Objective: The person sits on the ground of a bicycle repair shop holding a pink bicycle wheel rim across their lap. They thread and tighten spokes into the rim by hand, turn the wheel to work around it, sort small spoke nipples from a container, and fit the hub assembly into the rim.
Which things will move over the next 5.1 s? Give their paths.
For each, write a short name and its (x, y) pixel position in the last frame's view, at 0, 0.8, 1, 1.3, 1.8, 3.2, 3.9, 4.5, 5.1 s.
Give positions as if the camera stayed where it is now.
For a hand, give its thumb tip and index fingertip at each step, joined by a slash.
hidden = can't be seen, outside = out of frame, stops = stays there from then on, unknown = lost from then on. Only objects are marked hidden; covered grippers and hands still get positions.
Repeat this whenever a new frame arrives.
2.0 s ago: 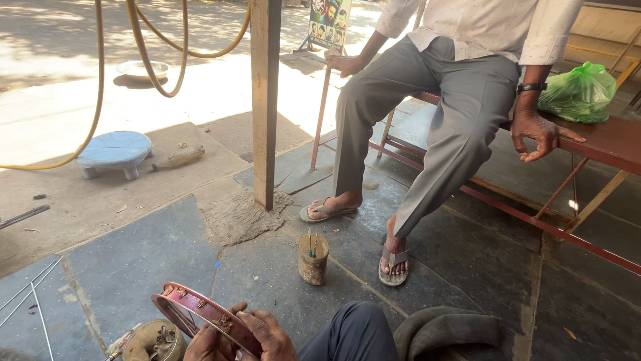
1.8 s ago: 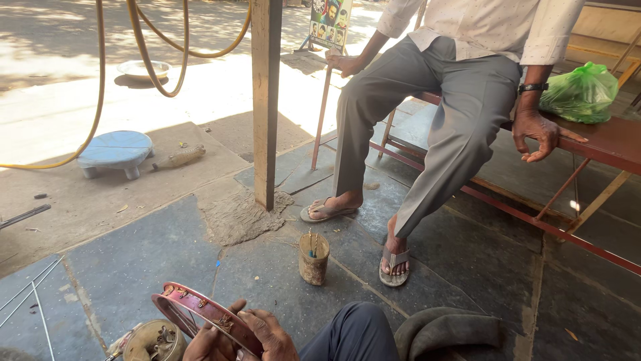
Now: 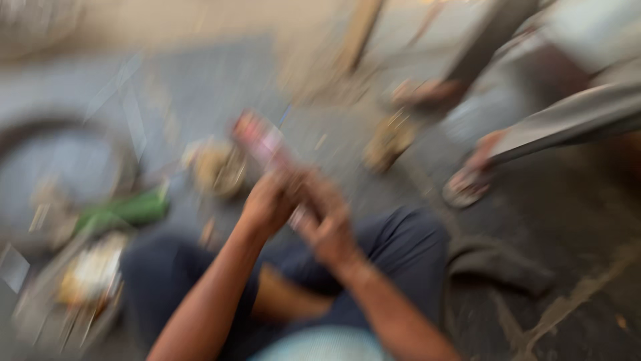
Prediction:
pink spoked bicycle wheel: (275, 165) (278, 167) (275, 167) (271, 164) (291, 178) (281, 182) (277, 180) (278, 176) (280, 170)
left hand: (297, 188)/(308, 174) (291, 175)/(312, 167) (289, 173)/(310, 167) (274, 166)/(280, 155) (293, 176)/(291, 162) (281, 170)/(298, 158) (277, 168)/(300, 164) (277, 172)/(300, 162) (288, 175)/(281, 164)
right hand: (297, 212)/(307, 179) (304, 216)/(315, 178) (299, 214)/(314, 176) (291, 215)/(310, 187) (301, 214)/(315, 188) (289, 222)/(304, 190) (287, 223)/(299, 193) (288, 222)/(298, 195) (291, 218)/(310, 194)

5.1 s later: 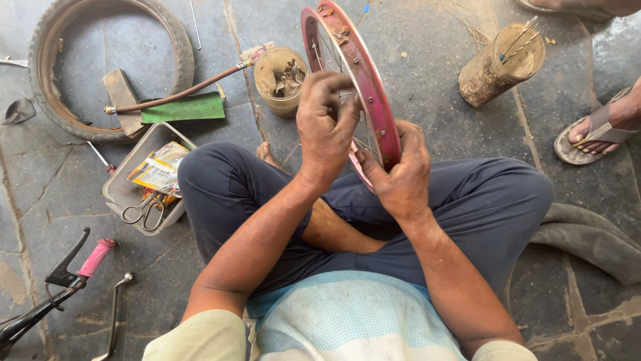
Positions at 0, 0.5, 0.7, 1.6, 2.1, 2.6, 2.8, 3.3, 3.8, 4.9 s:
pink spoked bicycle wheel: (353, 90) (360, 105) (358, 105) (361, 81) (361, 91) (367, 85) (371, 85) (378, 81) (381, 81) (377, 90)
left hand: (362, 99)/(355, 83) (368, 102)/(379, 90) (365, 102)/(383, 88) (365, 90)/(370, 73) (366, 78)/(380, 71) (321, 56)/(332, 55) (321, 56)/(327, 55) (346, 97)/(334, 90) (344, 85)/(340, 98) (339, 86)/(343, 93)
right hand: (356, 151)/(384, 127) (364, 157)/(384, 143) (360, 159)/(383, 144) (365, 150)/(383, 138) (357, 154)/(379, 129) (405, 121)/(422, 106) (411, 122)/(427, 104) (399, 129)/(415, 108) (397, 128)/(413, 111) (396, 83)/(383, 86)

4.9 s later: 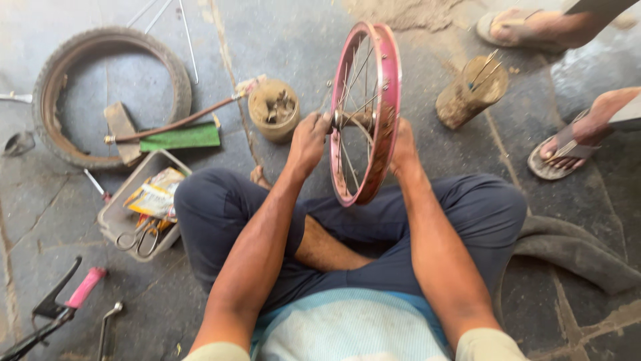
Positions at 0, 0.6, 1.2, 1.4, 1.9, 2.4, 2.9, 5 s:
pink spoked bicycle wheel: (363, 116) (369, 111) (370, 112) (380, 110) (384, 110) (387, 110) (387, 108) (386, 103)
left hand: (327, 113)/(331, 120) (329, 107)/(340, 122) (331, 108)/(340, 125) (335, 108)/(340, 128) (345, 103)/(349, 126) (348, 108)/(349, 129) (357, 116)/(356, 116) (384, 126)/(383, 128)
right hand: (379, 110)/(368, 113) (399, 106)/(383, 117) (398, 109)/(383, 112) (397, 107)/(385, 115) (398, 102)/(384, 122) (404, 101)/(389, 117) (398, 101)/(386, 107) unknown

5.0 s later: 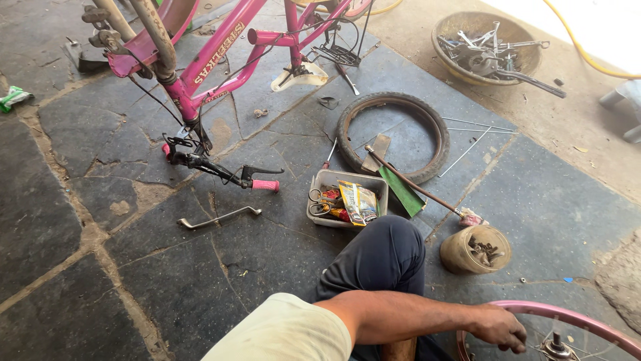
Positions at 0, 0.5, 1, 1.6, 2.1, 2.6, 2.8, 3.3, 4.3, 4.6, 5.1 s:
pink spoked bicycle wheel: (556, 349) (549, 346) (549, 352) outside (563, 360) (513, 307) (528, 303) (542, 297) (552, 311) (554, 326) (516, 359)
left hand: (533, 359)/(526, 358) outside unknown

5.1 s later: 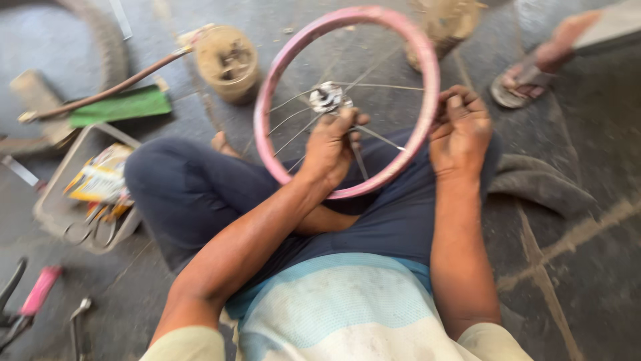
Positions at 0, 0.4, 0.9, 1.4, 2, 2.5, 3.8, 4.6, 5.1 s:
pink spoked bicycle wheel: (340, 100) (331, 112) (319, 108) (309, 80) (305, 71) (307, 71) (306, 68) stops
left hand: (348, 110)/(351, 111) (333, 115)/(337, 116) (333, 101)/(337, 101) (329, 74)/(336, 71) (304, 86)/(312, 76) (305, 89)/(313, 73) (308, 85)/(316, 70) (318, 80)/(323, 63) (329, 83)/(330, 70)
right hand: (455, 98)/(453, 92) (434, 139)/(429, 131) (378, 139)/(373, 138) (355, 79)/(350, 76) (430, 32)/(414, 38) (421, 42)/(405, 46) (395, 21)/(389, 22) (357, 114)/(363, 108) (352, 124)/(359, 121)

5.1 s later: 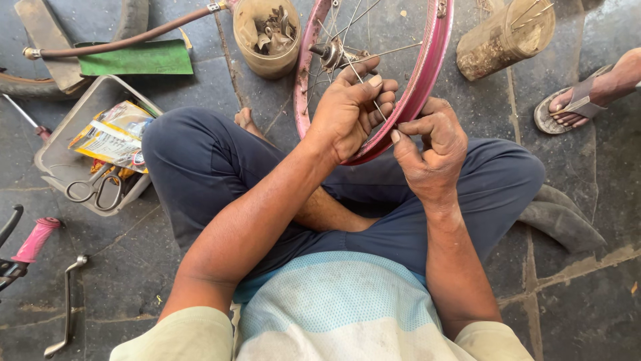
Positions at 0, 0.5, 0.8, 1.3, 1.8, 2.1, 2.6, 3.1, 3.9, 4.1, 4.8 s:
pink spoked bicycle wheel: (359, 56) (359, 57) (359, 56) (370, 64) (387, 83) (388, 81) (389, 78) (386, 75) (380, 75) stops
left hand: (374, 78)/(376, 61) (376, 79)/(378, 63) (376, 80)/(378, 63) (400, 94)/(399, 73) (428, 117)/(425, 90) (433, 117)/(429, 92) (433, 116)/(431, 92) (427, 115)/(432, 100) (395, 102)/(379, 84) (394, 106)/(390, 95) (415, 139)/(423, 133)
right hand: (394, 131)/(403, 131) (387, 134)/(399, 131) (390, 133)/(400, 130) (414, 149)/(424, 146) (436, 168)/(451, 170) (443, 167)/(456, 172) (440, 165)/(457, 168) (439, 158)/(452, 161) (420, 148)/(430, 149) (419, 148)/(430, 149) (424, 151)/(433, 147)

